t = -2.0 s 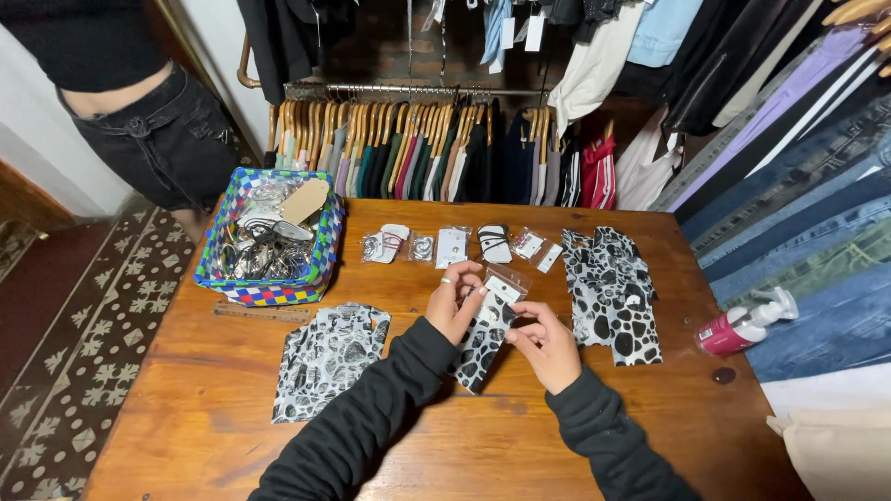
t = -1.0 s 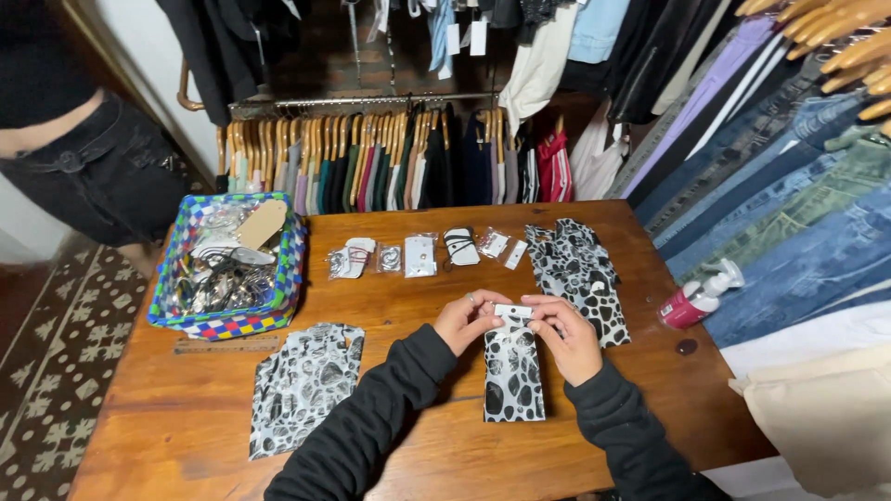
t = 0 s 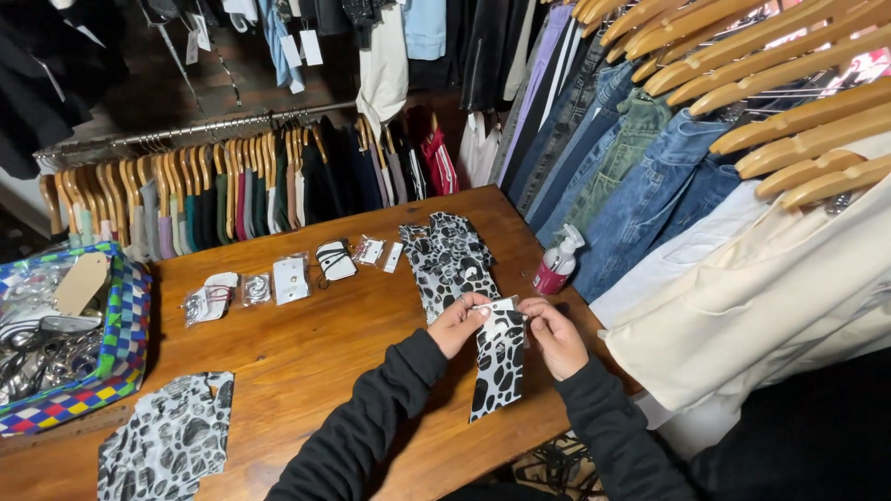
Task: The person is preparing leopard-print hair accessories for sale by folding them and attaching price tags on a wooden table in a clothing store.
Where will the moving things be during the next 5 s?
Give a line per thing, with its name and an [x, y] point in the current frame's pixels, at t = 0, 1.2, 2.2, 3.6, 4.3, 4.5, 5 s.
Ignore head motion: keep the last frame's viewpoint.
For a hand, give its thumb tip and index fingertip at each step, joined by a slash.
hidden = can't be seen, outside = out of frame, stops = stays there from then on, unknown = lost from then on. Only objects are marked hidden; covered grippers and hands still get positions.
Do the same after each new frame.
leopard-print plastic gift bag: [498, 365] [491, 360] [484, 356] [496, 368] [473, 351] [467, 370] [477, 336]
left hand: [485, 310]/[492, 303] [494, 321]/[501, 311] [493, 325]/[503, 307] [497, 337]/[494, 335] [500, 338]/[485, 332] [497, 344]/[483, 339] [498, 330]/[493, 319]
right hand: [534, 314]/[523, 316] [524, 320]/[516, 315] [525, 326]/[530, 327] [547, 327]/[540, 337] [507, 327]/[505, 331] [507, 342]/[508, 347] [515, 325]/[536, 322]

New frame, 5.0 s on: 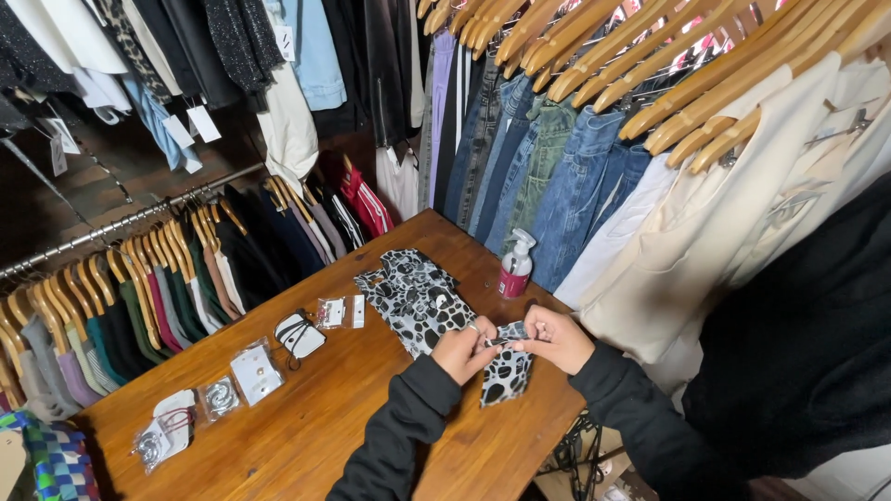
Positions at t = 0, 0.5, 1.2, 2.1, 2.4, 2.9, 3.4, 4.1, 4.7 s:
leopard-print plastic gift bag: [505, 369] [501, 336] [451, 239] [453, 245] [453, 245] hidden hidden hidden hidden
leopard-print plastic gift bag: [447, 309] [447, 309] [447, 309] [462, 302] [475, 270] [465, 258] stops
leopard-print plastic gift bag: hidden hidden hidden hidden hidden [443, 295] [445, 291] [465, 296] [473, 293]
left hand: [499, 350]/[490, 341] [489, 335]/[480, 306] [405, 303]/[389, 287] [403, 305]/[389, 291] [400, 303]/[387, 290] [402, 304]/[389, 290] [396, 305]/[390, 289] stops
right hand: [514, 340]/[533, 331] [494, 365]/[505, 306] [470, 255]/[460, 242] [466, 329]/[479, 300] [486, 281]/[488, 261] [468, 287]/[469, 274] [451, 289]/[459, 284] [475, 303]/[480, 281] [435, 344]/[440, 318]

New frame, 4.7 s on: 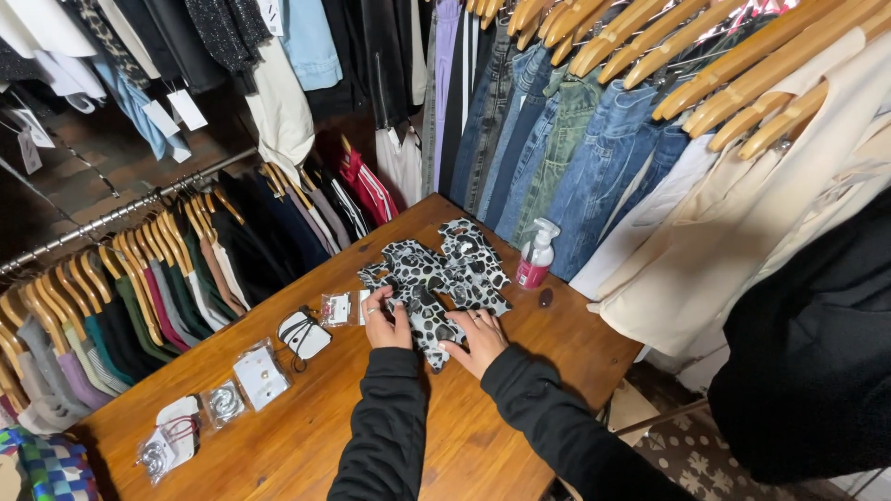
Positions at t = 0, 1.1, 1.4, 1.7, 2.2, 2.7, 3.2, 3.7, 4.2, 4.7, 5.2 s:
leopard-print plastic gift bag: [436, 331] [445, 316] stops
right hand: [442, 343]/[446, 316] [446, 348]/[454, 357] [448, 346]/[461, 360] [453, 343]/[466, 359] [460, 338]/[470, 355] [464, 338]/[470, 353] [462, 339]/[471, 353] [459, 340]/[469, 353] stops

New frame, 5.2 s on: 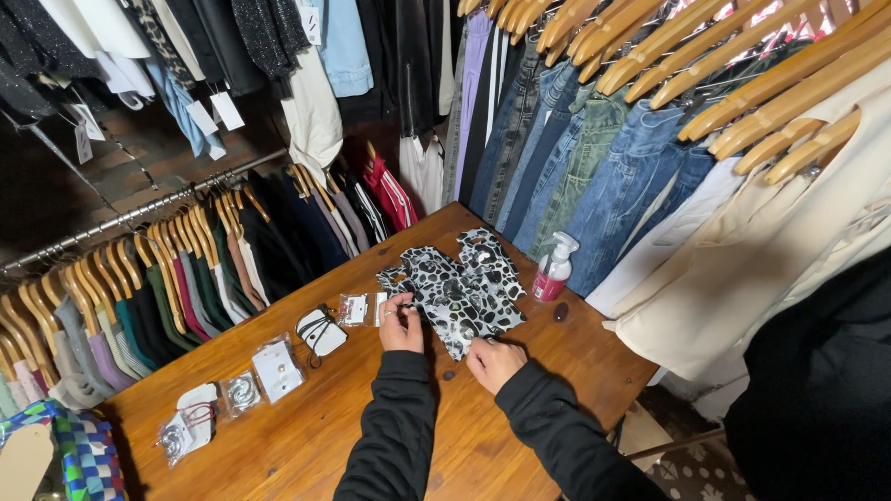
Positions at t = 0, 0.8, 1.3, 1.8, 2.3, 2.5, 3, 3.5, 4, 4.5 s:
leopard-print plastic gift bag: hidden hidden outside outside outside outside [347, 459] [434, 413] stops
small clear jewelry packets with white cards: [362, 309] [362, 309] [362, 309] [362, 309] [362, 309] [362, 309] [362, 309] [364, 309] [370, 302] [451, 349]
left hand: [410, 307]/[408, 296] [410, 306]/[409, 296] [416, 312]/[419, 303] [413, 378]/[405, 362] outside outside [319, 446]/[315, 449] [390, 332]/[380, 317] [377, 309]/[374, 291] [451, 342]/[440, 337]
right hand: [469, 350]/[482, 360] [469, 349]/[481, 360] [468, 349]/[482, 361] [467, 349]/[482, 362] [464, 352]/[477, 361] [463, 352]/[476, 360] [466, 350]/[480, 360] [469, 353]/[484, 362] [472, 353]/[488, 365] [453, 362]/[450, 337]

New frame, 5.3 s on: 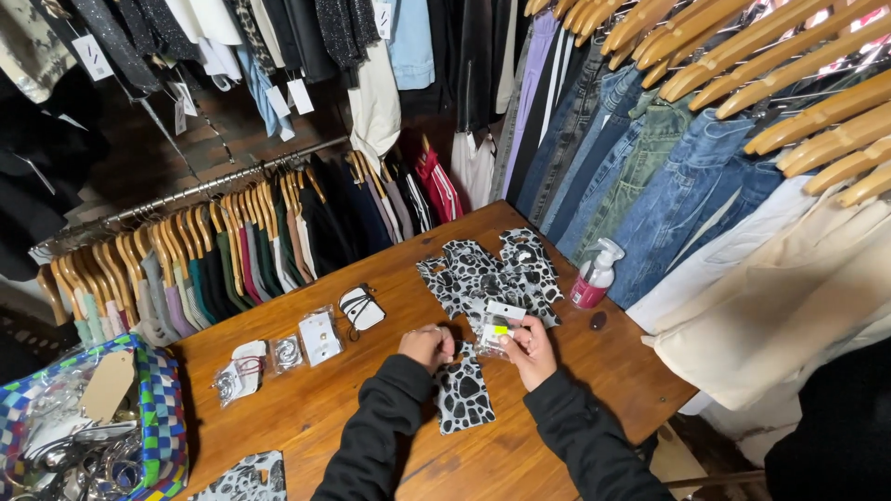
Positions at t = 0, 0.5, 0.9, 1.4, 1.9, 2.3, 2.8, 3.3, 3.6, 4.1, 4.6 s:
leopard-print plastic gift bag: [462, 391] [465, 392] [467, 391] [472, 397] [471, 390] [466, 396] [464, 380] [479, 379] [485, 380] [511, 334] [515, 386]
small clear jewelry packets with white cards: [498, 327] [500, 325] [500, 325] [496, 333] [495, 332] [492, 339] [490, 335] [479, 322] [483, 330] [486, 342] [486, 346]
left hand: [455, 358]/[448, 351] [458, 358]/[450, 347] [472, 350]/[462, 346] [485, 355]/[473, 352] [484, 351]/[475, 346] [480, 353]/[477, 349] [478, 339]/[475, 337] [472, 334]/[470, 336] [477, 338]/[478, 340] [495, 356]/[495, 330] [489, 353]/[493, 338]
right hand: [499, 336]/[508, 320] [506, 338]/[528, 309] [505, 336]/[514, 322] [495, 344]/[504, 333] [500, 343]/[506, 321] [503, 338]/[499, 330] [481, 371]/[485, 325] [496, 344]/[499, 333] [501, 345]/[496, 339] [514, 335]/[507, 309] [526, 331]/[515, 321]

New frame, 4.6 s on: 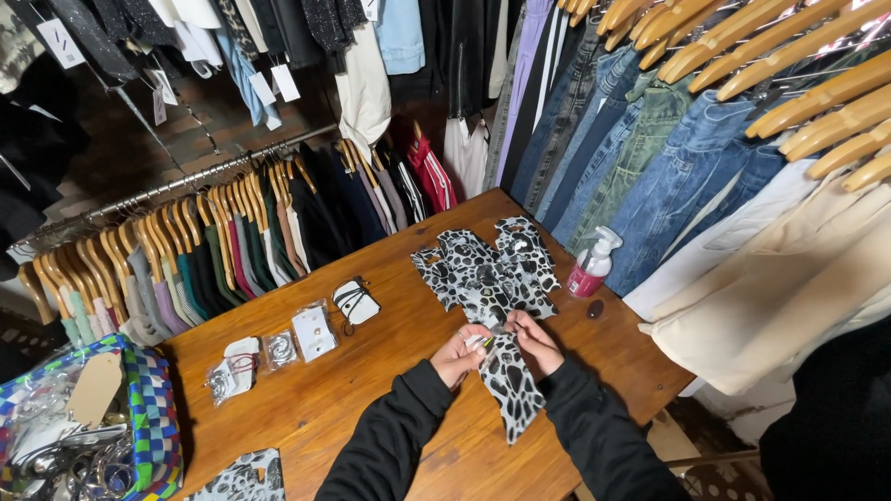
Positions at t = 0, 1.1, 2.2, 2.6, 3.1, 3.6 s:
leopard-print plastic gift bag: [511, 385] [493, 382] [475, 392] [466, 423] [502, 372] [505, 335]
left hand: [485, 347]/[489, 332] [475, 349]/[476, 309] [477, 347]/[479, 332] [500, 384]/[509, 384] [500, 378]/[489, 305] [498, 344]/[476, 345]
right hand: [522, 325]/[511, 315] [509, 320]/[498, 312] [488, 353]/[489, 344] [495, 409]/[504, 387] [517, 361]/[525, 349] [514, 365]/[516, 341]

